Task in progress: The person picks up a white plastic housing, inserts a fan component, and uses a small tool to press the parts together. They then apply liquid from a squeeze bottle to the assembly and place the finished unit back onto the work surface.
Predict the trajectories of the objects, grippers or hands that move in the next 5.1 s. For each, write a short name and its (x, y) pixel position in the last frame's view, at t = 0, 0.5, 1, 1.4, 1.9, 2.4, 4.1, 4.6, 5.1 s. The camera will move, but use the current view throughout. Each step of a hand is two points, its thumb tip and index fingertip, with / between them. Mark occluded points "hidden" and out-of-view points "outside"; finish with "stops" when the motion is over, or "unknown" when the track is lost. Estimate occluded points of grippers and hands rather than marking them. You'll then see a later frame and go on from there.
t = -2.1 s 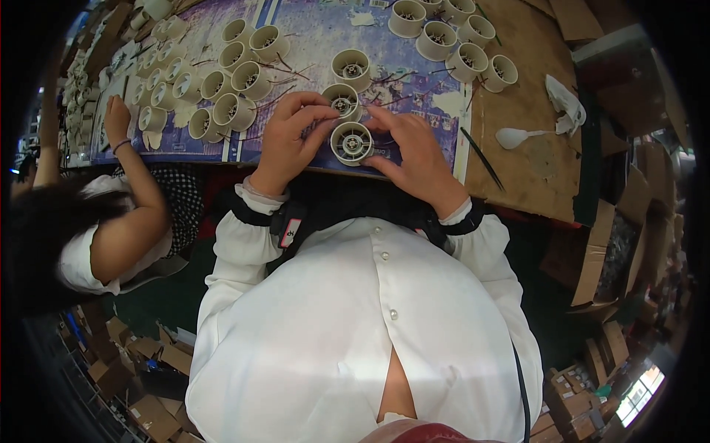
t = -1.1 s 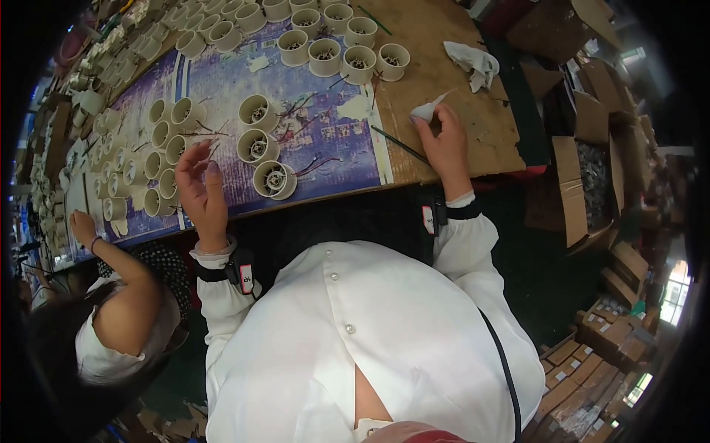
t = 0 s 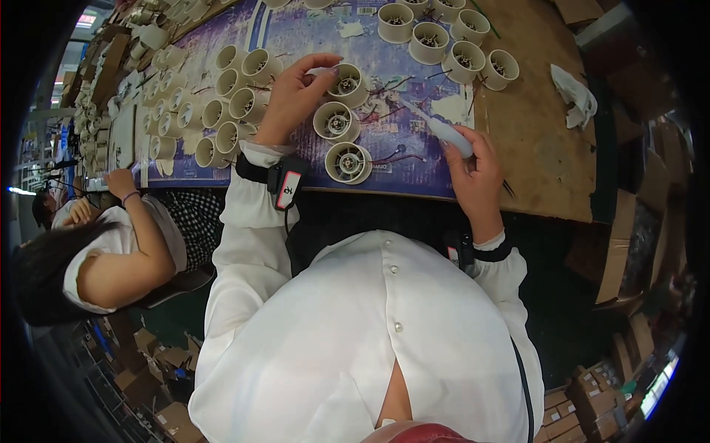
white squeeze bottle with long nozzle: (447, 134) (442, 131) (437, 127) stops

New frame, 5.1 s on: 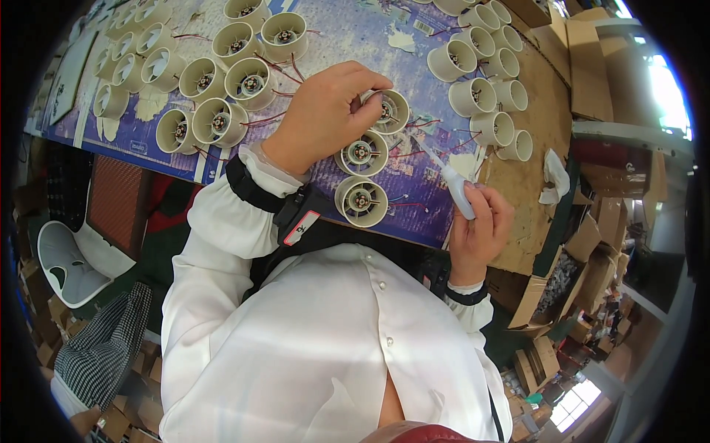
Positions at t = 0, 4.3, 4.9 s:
white squeeze bottle with long nozzle: (456, 187) (458, 186) (478, 201)
right hand: (459, 198)/(468, 186) (461, 196)/(471, 183) (470, 206)/(487, 197)

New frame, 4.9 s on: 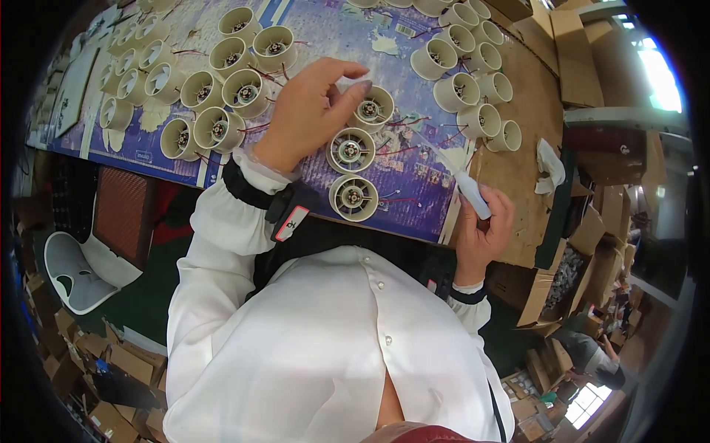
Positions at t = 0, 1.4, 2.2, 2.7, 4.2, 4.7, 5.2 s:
white squeeze bottle with long nozzle: (470, 192) hidden (438, 202) (442, 205) hidden (447, 206) (459, 214)
left hand: (364, 94)/(363, 81) (321, 134)/(325, 122) (334, 144)/(338, 128) (338, 147)/(341, 130) (342, 146)/(343, 130) (341, 146)/(343, 129) (338, 174)/(323, 152)

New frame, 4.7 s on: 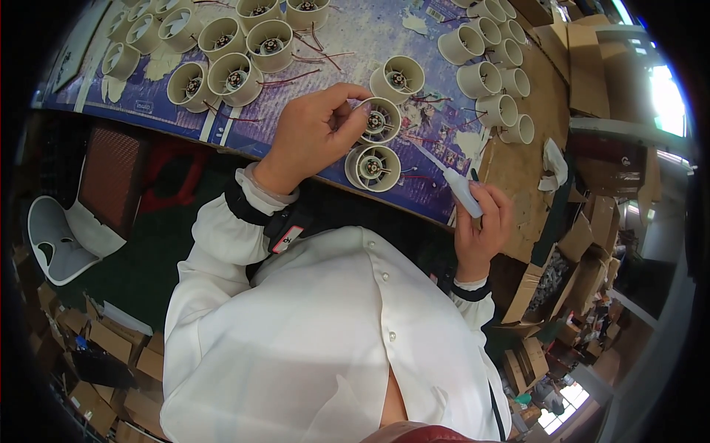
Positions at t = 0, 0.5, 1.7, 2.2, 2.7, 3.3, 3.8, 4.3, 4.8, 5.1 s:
white squeeze bottle with long nozzle: (460, 189) (469, 201) (451, 212) (449, 212) (454, 215) (454, 214) (450, 214) (455, 220) stops
left hand: (363, 114)/(367, 97) (358, 142)/(344, 118) (333, 145)/(336, 131) (336, 144)/(339, 132) (356, 156)/(354, 140) (357, 158)/(356, 143) (356, 158)/(355, 142) stops
right hand: (459, 196)/(473, 184) (461, 206)/(476, 195) (443, 214)/(461, 206) (444, 215)/(460, 206) (453, 219)/(466, 211) (449, 220)/(462, 209) (446, 220)/(459, 209) (453, 225)/(467, 216) (456, 227)/(468, 218) unknown

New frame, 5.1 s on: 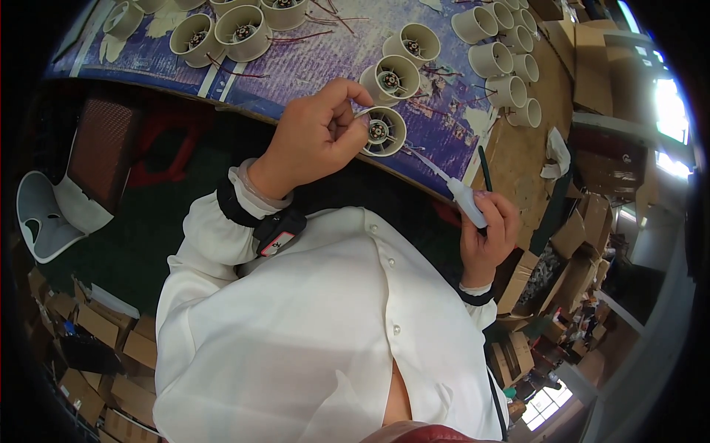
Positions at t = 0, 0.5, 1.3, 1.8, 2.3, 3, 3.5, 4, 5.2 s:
white squeeze bottle with long nozzle: (465, 201) (467, 202) (528, 194) (517, 179) (523, 185) (533, 194) stops
white round fan housing with wires: (380, 131) (384, 132) (398, 132) (398, 132) (398, 132) (357, 82) (316, 32) (314, 40) (314, 40)
white round fan housing with wires: (392, 80) (392, 80) (392, 80) (392, 80) (392, 80) (396, 58) (365, 23) stops
white round fan housing with wires: (413, 45) (413, 45) (413, 45) (413, 45) (413, 45) (401, 20) outside stops
left hand: (362, 125)/(365, 105) (364, 122)/(369, 105) (369, 158)/(349, 72) (371, 144)/(370, 62) (366, 150)/(367, 64) (348, 107)/(349, 47) (314, 85)/(314, 27) (240, 71)/(232, 26) unknown

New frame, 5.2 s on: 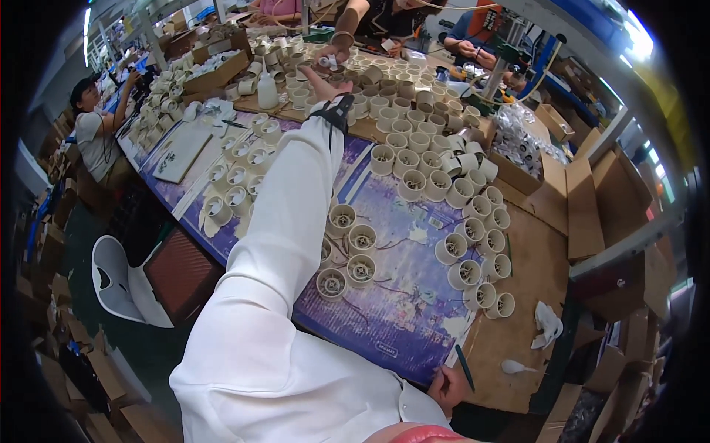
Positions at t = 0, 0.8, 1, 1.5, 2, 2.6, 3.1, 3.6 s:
stack of small white plastic parts: (327, 62) (305, 106) (309, 143) (322, 159) stops
left hand: (299, 75)/(324, 75) (308, 92)/(316, 98) (316, 134)/(317, 138) (311, 174)/(320, 171) (310, 165)/(317, 155) (301, 141)/(305, 131) (364, 337)/(374, 318) (383, 309)/(387, 287)

